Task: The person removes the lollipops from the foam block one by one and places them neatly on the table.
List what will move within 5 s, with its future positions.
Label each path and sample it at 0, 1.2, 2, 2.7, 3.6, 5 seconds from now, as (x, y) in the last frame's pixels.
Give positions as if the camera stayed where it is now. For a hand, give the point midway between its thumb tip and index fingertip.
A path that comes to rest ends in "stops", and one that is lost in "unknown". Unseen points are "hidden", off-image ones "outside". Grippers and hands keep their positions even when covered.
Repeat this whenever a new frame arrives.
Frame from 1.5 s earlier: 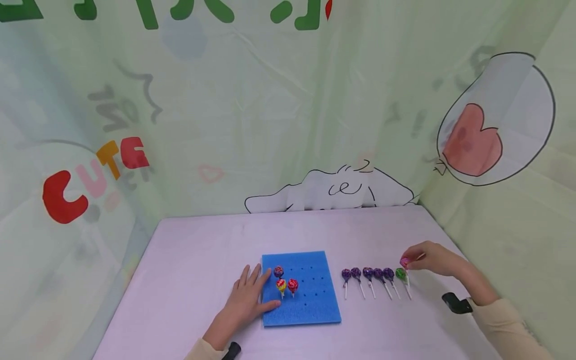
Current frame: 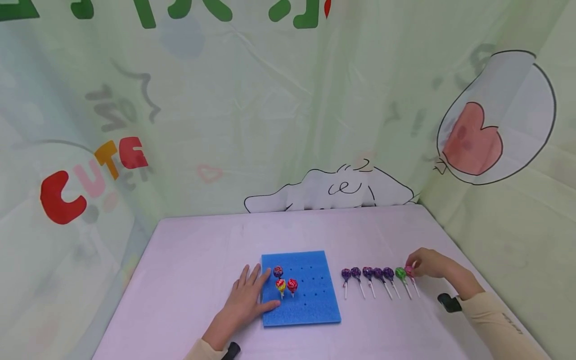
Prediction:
right hand: (421, 270) (419, 264) (410, 264) (394, 266) (369, 270) (319, 285)

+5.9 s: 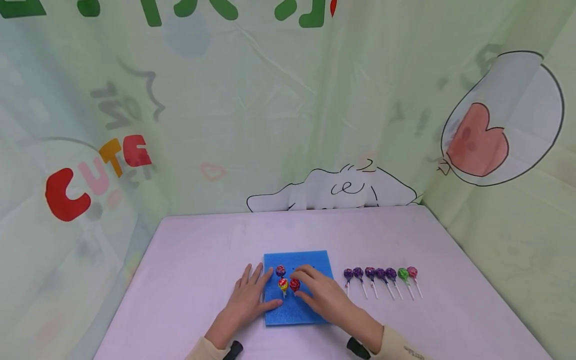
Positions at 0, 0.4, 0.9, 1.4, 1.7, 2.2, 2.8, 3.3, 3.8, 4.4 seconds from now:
red lollipop: (295, 286) (295, 286) (296, 285) (296, 285) (295, 280) (299, 278) (302, 279) (308, 280) (317, 280) (331, 278)
right hand: (305, 286) (305, 286) (306, 284) (307, 283) (307, 279) (311, 275) (313, 277) (320, 278) (328, 277) (343, 276)

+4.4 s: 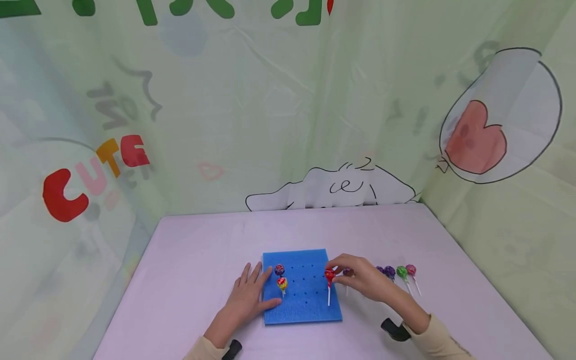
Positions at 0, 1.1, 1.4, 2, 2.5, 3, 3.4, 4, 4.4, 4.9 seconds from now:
red lollipop: (329, 277) (356, 273) (363, 273) (371, 271) (379, 271) (392, 271) (402, 271) (419, 268) stops
right hand: (341, 274) (368, 270) (373, 269) (382, 268) (390, 268) (402, 268) (412, 268) (429, 267) stops

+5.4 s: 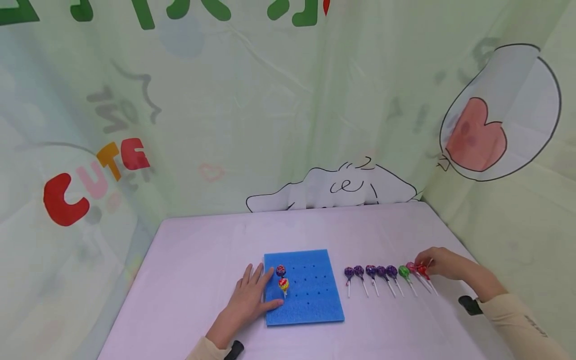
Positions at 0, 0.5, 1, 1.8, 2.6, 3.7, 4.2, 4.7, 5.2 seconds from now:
right hand: (432, 268) (432, 268) (432, 265) (407, 258) (369, 257) (327, 263) (302, 269) (293, 271) (291, 272)

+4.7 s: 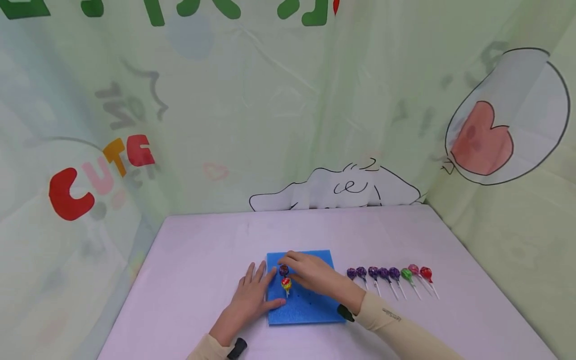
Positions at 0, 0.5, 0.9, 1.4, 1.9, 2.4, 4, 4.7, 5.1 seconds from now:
purple lollipop: (284, 272) (283, 271) (284, 271) (296, 261) (321, 268) (341, 270) (377, 265) (394, 263) (405, 262)
right hand: (296, 271) (294, 272) (294, 271) (307, 261) (332, 267) (352, 266) (388, 264) (405, 263) (416, 261)

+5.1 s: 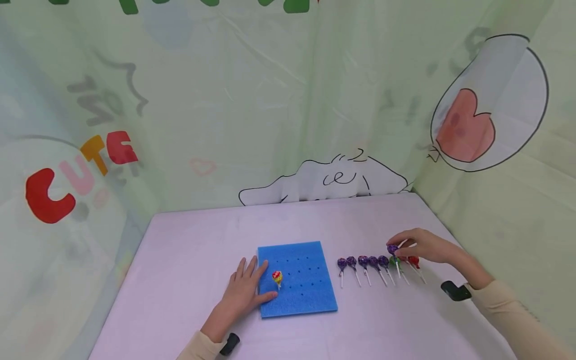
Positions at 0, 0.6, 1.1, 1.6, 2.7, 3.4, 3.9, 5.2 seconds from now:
purple lollipop: (393, 251) (418, 248) (425, 255) (422, 258) stops
right hand: (404, 249) (427, 246) (436, 256) (434, 257) (429, 253) (406, 247) (378, 251) (313, 274)

